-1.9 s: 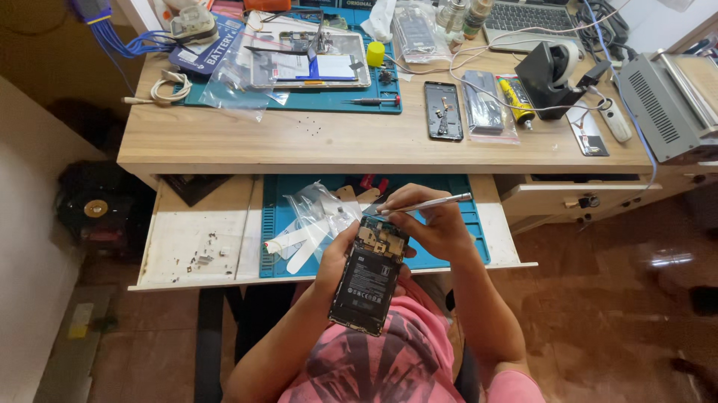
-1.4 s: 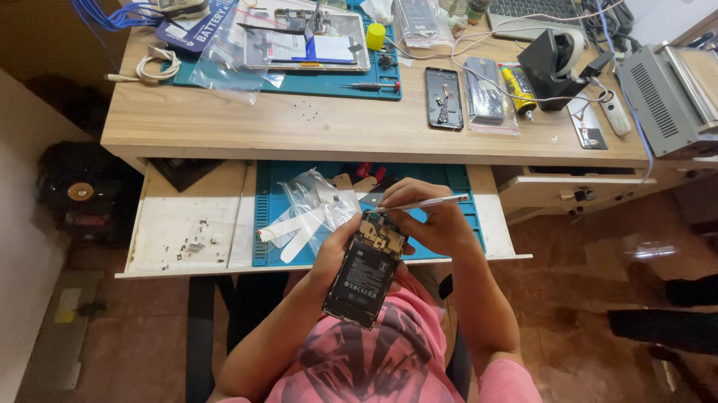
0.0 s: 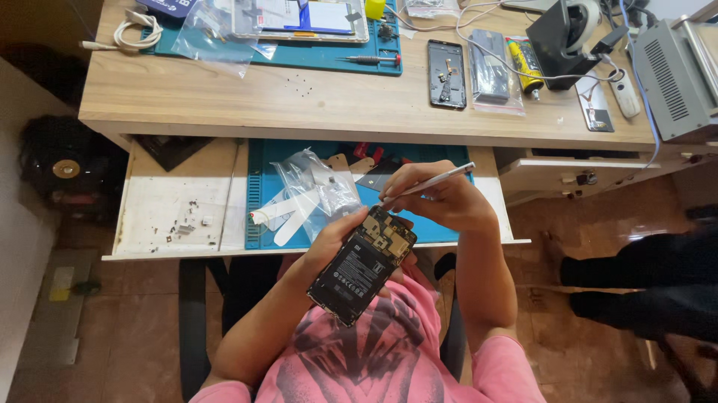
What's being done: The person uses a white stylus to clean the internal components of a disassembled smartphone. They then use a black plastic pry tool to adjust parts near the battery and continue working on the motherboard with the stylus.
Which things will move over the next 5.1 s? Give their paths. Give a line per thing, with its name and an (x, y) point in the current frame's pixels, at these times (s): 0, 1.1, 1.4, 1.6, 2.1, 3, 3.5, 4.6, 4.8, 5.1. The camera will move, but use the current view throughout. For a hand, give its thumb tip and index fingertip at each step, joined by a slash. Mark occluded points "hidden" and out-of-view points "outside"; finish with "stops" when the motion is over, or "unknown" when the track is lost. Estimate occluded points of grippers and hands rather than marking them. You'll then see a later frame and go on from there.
opened smartphone with exposed battery and motherboard: (361, 266) (358, 264) (360, 262) (364, 261) (363, 263) (359, 187) (381, 90) stops
silver-white stylus tool: (427, 184) (422, 186) (427, 188) (434, 196) (436, 199) (457, 125) (437, 93) (400, 89) stops
left hand: (364, 205)/(407, 231) (358, 205)/(403, 225) (360, 207)/(399, 225) (363, 209)/(399, 226) (365, 211)/(399, 228) (359, 130)/(401, 149) (342, 58)/(384, 54) (345, 64)/(381, 59) stops
right hand: (393, 204)/(389, 198) (385, 206)/(382, 203) (386, 214)/(385, 208) (390, 217)/(388, 210) (391, 217)/(391, 214) (423, 125)/(418, 112) (402, 82)/(409, 74) (383, 86)/(387, 77) stops

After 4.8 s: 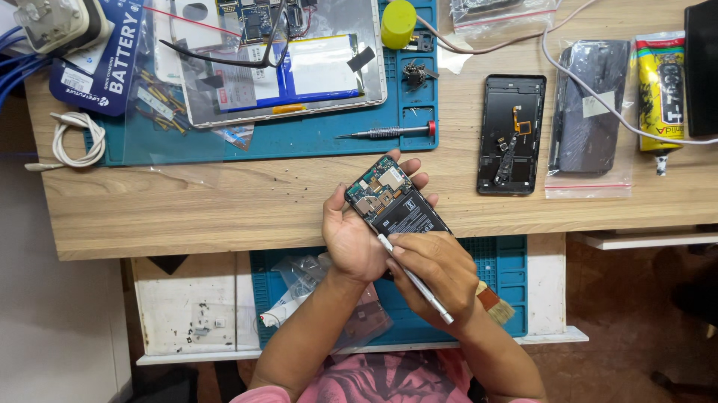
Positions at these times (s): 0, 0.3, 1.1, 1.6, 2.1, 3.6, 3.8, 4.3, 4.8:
silver-white stylus tool: (415, 278) (413, 281) (405, 299) (419, 296) (414, 291) (389, 279) (389, 280) (419, 280) (420, 275)
left hand: (344, 186)/(398, 154) (344, 187)/(396, 155) (346, 203)/(386, 163) (341, 203)/(390, 165) stops
right hand: (391, 261)/(394, 254) (390, 263)/(394, 256) (391, 287)/(390, 275) (399, 281)/(399, 272) (395, 275)/(396, 268) (392, 288)/(384, 274) (391, 286)/(383, 276) (394, 268)/(400, 262) (397, 262)/(400, 259)

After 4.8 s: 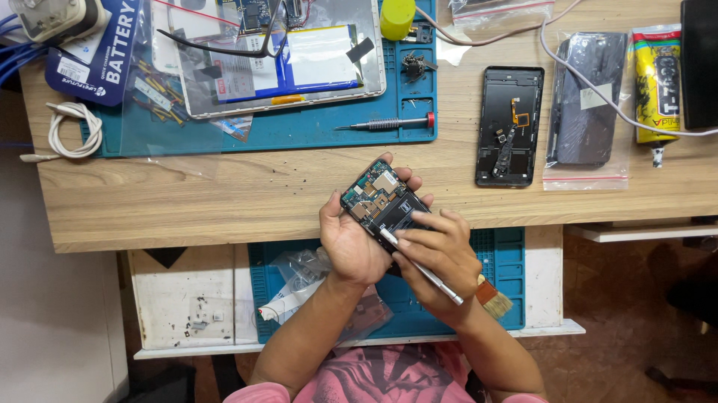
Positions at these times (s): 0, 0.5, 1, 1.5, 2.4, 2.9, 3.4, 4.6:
opened smartphone with exposed battery and motherboard: (394, 212) (394, 213) (391, 214) (441, 197) (439, 196) (438, 195) (437, 195) (366, 184)
silver-white stylus tool: (420, 265) (430, 264) (439, 232) (482, 228) (472, 232) (471, 233) (471, 233) (527, 223)
left hand: (336, 194)/(389, 159) (338, 192)/(389, 159) (333, 195)/(375, 154) (392, 215)/(382, 179) (404, 204)/(397, 192) (404, 206)/(401, 198) (400, 207)/(394, 197) (317, 187)/(309, 156)
right hand: (396, 253)/(399, 250) (405, 252)/(408, 248) (386, 255)/(425, 212) (427, 233)/(470, 212) (422, 229)/(461, 215) (422, 230)/(458, 215) (422, 231)/(458, 217) (510, 210)/(509, 192)

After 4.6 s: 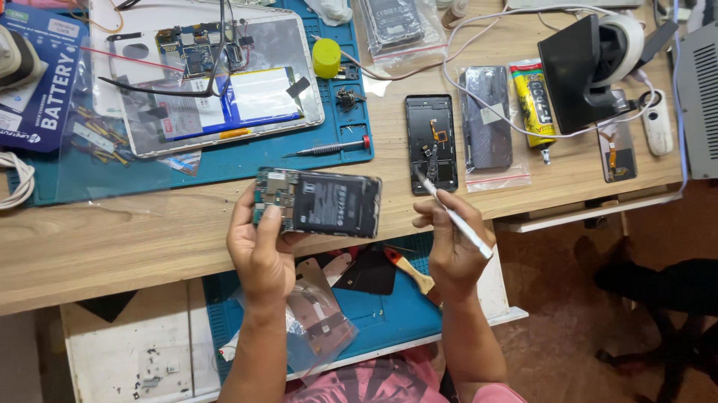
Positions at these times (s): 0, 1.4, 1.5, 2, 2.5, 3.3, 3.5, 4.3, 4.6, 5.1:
opened smartphone with exposed battery and motherboard: (317, 203) (298, 194) (299, 195) (305, 197) (309, 192) (315, 186) (315, 185) (310, 183) stops
silver-white stylus tool: (455, 217) (386, 164) stops
small black-handled screwdriver: hidden hidden (393, 250) (377, 265) (360, 281) (399, 265) (362, 282) (356, 292) stops
thin pry tool with pale tip: hidden (402, 248) (402, 248) (402, 248) (402, 248) (402, 248) (402, 248) (410, 254) (413, 232) (378, 237)
left hand: (272, 209)/(262, 183) (281, 223)/(261, 199) (281, 223)/(261, 199) (288, 223)/(268, 196) (292, 219)/(272, 192) (298, 215)/(282, 189) (299, 215)/(283, 190) (283, 213)/(268, 185) (257, 215)/(260, 186) (278, 217)/(263, 187)
right hand: (440, 207)/(437, 193) (416, 254)/(420, 255) (392, 266)/(391, 268) (367, 264)/(366, 270) (368, 286)/(366, 281) (403, 269)/(396, 263) (388, 280)/(386, 269) (415, 256)/(417, 256) (412, 242)/(407, 226) (378, 238)/(370, 234)

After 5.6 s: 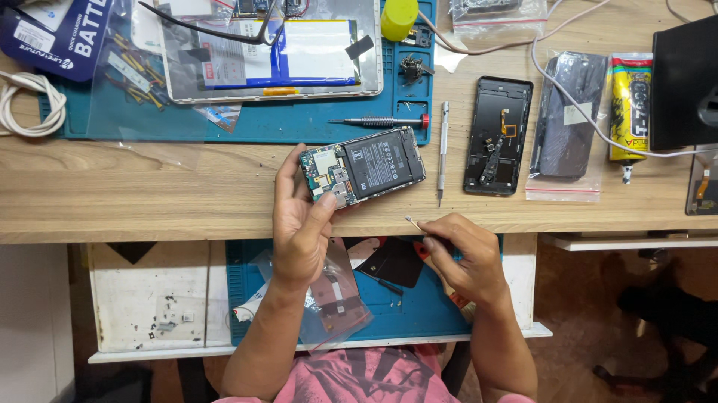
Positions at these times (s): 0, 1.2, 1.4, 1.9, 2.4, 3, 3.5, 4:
opened smartphone with exposed battery and motherboard: (362, 168) (385, 379) outside outside (353, 386) (331, 387) (378, 398) outside
thin pry tool with pale tip: (424, 231) (480, 378) (460, 390) (475, 350) (454, 343) (410, 282) stops
left hand: (327, 194)/(300, 148) outside/(313, 348) outside/(320, 384) outside/(306, 396) (291, 402)/(301, 364) (270, 400)/(280, 368) outside/(335, 370) outside/(339, 390)
right hand: (427, 235)/(419, 225) outside outside outside outside (423, 394)/(436, 354) outside/(400, 377) outside/(383, 401)

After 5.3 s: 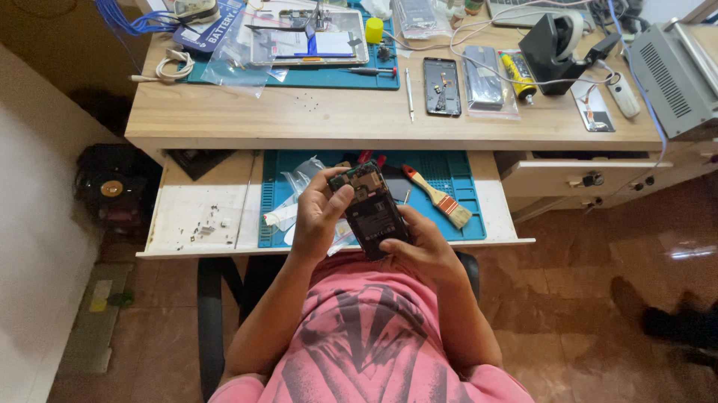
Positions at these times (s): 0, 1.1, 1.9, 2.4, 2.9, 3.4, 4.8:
opened smartphone with exposed battery and motherboard: (370, 209) (389, 29) (394, 48) (392, 45) (392, 41) stops
left hand: (348, 185)/(350, 168) (380, 16)/(379, 14) (380, 33)/(384, 37) (386, 28)/(388, 30) (386, 23)/(388, 20) stops
right hand: (382, 243)/(377, 213) (398, 31)/(397, 29) (400, 46)/(408, 23) (398, 49)/(407, 24) (396, 49)/(404, 23) (395, 47)/(403, 19) (391, 46)/(402, 17)

